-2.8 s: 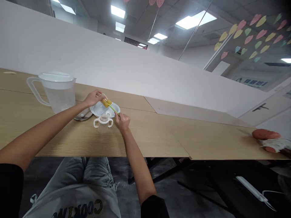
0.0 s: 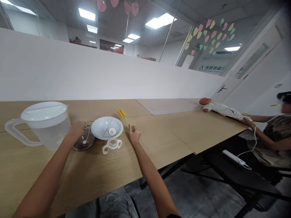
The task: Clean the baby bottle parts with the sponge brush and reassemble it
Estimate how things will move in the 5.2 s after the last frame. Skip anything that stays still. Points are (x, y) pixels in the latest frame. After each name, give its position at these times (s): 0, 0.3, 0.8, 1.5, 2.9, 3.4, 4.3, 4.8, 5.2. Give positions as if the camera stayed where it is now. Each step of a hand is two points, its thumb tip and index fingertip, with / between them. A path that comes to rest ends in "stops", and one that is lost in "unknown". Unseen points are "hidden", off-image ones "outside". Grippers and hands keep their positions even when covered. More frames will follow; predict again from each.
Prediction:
yellow sponge brush with green handle: (126, 119) (125, 118) (126, 115) (123, 116) (123, 116) (121, 117) (113, 122) (121, 116) (123, 115)
clear dome bottle cap: hidden (86, 123) hidden hidden (87, 132) stops
clear silicone nipple: hidden hidden hidden hidden hidden (105, 120) (104, 116) (97, 123) (92, 129)
right hand: (130, 124)/(130, 129) (130, 124)/(129, 129) (130, 121)/(128, 126) (127, 122)/(126, 126) (127, 122)/(127, 127) (126, 122)/(126, 127) (120, 128)/(123, 132) (127, 124)/(127, 129) (128, 123)/(128, 128)

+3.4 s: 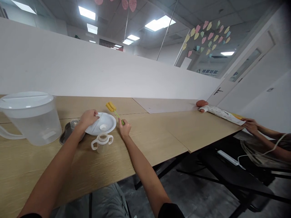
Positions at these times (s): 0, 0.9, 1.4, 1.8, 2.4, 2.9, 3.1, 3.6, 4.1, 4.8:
yellow sponge brush with green handle: (115, 113) (105, 118) (114, 111) (116, 110) (115, 110) (112, 113) (110, 114) (105, 116) (103, 118) (113, 113)
white screw collar ring: (103, 127) (103, 127) (103, 127) (103, 127) (104, 127) (99, 108) (97, 107) (92, 109) (89, 109) (107, 103)
clear silicone nipple: (97, 115) (95, 109) (87, 117) (81, 123) (72, 133) stops
left hand: (98, 117)/(97, 115) (95, 105)/(91, 111) (70, 130)/(71, 126) (71, 132)/(74, 127) (101, 127)/(102, 129) (95, 104)/(98, 106) (95, 101)/(97, 102) (86, 103)/(88, 101) (82, 97)/(84, 98) (105, 102)/(102, 95)
right hand: (120, 118)/(120, 124) (113, 123)/(116, 128) (120, 120)/(120, 125) (121, 119)/(121, 125) (120, 119)/(120, 125) (117, 121)/(119, 126) (116, 122)/(117, 127) (112, 124)/(114, 127) (111, 126)/(113, 129) (118, 123)/(116, 127)

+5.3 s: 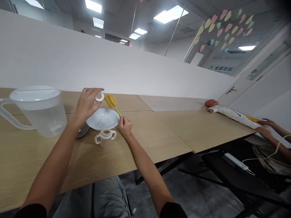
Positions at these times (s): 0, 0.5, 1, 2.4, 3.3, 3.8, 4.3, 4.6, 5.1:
yellow sponge brush with green handle: (115, 107) (116, 107) (114, 108) (112, 104) (122, 103) (110, 113) (113, 118) (111, 114) (115, 114)
clear baby bottle with white handles: (105, 137) (105, 137) (105, 137) (117, 119) (98, 102) (91, 107) (102, 113) (95, 109) (95, 108)
white screw collar ring: (100, 96) (85, 116) (76, 128) stops
left hand: (102, 102)/(103, 91) (79, 123)/(78, 119) (80, 127)/(80, 123) (118, 123)/(119, 112) (105, 106)/(104, 96) (97, 110)/(99, 104) (106, 119)/(110, 114) (100, 113)/(102, 107) (98, 111)/(101, 105)
right hand: (121, 117)/(120, 121) (122, 117)/(122, 122) (121, 117)/(121, 122) (117, 119)/(117, 120) (126, 114)/(124, 119) (116, 119)/(120, 125) (116, 120)/(119, 125) (119, 118)/(122, 124) (125, 117)/(128, 123)

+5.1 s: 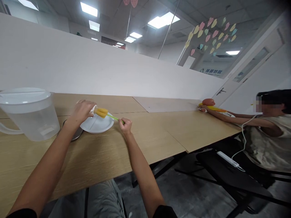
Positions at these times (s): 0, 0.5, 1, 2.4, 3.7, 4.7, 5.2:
yellow sponge brush with green handle: (109, 116) (116, 118) (115, 118) (112, 119) (108, 120) stops
clear baby bottle with white handles: (89, 110) (90, 112) (98, 112) (100, 139) (98, 140) stops
white screw collar ring: (67, 130) (67, 130) (67, 130) (67, 130) (84, 113) (114, 122) (119, 125)
left hand: (92, 113)/(95, 108) (94, 115)/(96, 109) (108, 113)/(101, 96) (104, 142)/(106, 134) (81, 111)/(82, 113) (102, 126)/(108, 124) (112, 125)/(119, 123)
right hand: (120, 119)/(122, 125) (122, 120)/(122, 123) (121, 121)/(121, 125) (120, 122)/(121, 126) (119, 116)/(117, 121) (106, 126)/(113, 115) (109, 126)/(115, 119)

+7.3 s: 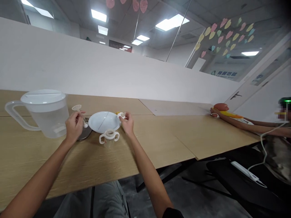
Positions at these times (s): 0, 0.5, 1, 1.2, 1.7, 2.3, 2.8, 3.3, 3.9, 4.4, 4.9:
white screw collar ring: (122, 116) (78, 124) (81, 130) (82, 132) stops
bottle straw with round disc and white weight: (79, 114) (69, 113) (75, 112) (79, 112) (92, 118) (99, 122) (98, 122) stops
thin wire straw brush: (104, 121) (104, 121) (104, 121) (103, 120) (102, 119) (117, 111) (100, 120) hidden hidden hidden (93, 119)
left hand: (82, 115)/(85, 115) (70, 115)/(75, 118) (74, 114)/(77, 113) (79, 114)/(79, 112) (92, 119)/(93, 117) (100, 123)/(101, 121) (100, 123)/(102, 121) (100, 123)/(102, 122) (99, 124)/(101, 122) (97, 122)/(100, 119) (98, 123)/(98, 115)
right hand: (119, 116)/(123, 113) (79, 129)/(79, 123) (81, 135)/(78, 126) (80, 126)/(82, 121) (103, 119)/(104, 120) (113, 112)/(114, 108) (105, 121)/(100, 119) (102, 124)/(98, 121) (99, 125)/(94, 125) (98, 128)/(92, 127) (99, 122)/(96, 122)

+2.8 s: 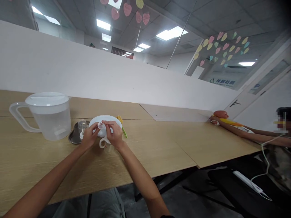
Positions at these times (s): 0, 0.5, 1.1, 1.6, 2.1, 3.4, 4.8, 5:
bottle straw with round disc and white weight: (100, 126) (99, 126) (99, 126) (98, 125) (99, 125) (100, 123) (107, 132) (108, 132)
thin wire straw brush: (105, 124) hidden hidden hidden (99, 123) (102, 132) hidden hidden
left hand: (101, 126)/(103, 125) (101, 127)/(103, 126) (100, 127)/(102, 126) (99, 125)/(101, 122) (100, 126)/(99, 118) (100, 125)/(102, 122) (110, 133)/(110, 129) (110, 133)/(110, 128)
right hand: (106, 125)/(101, 123) (104, 128)/(100, 124) (101, 129)/(96, 128) (99, 131)/(94, 131) (100, 126)/(97, 126) (106, 138)/(101, 135) (120, 122)/(119, 121) (120, 122)/(118, 122)

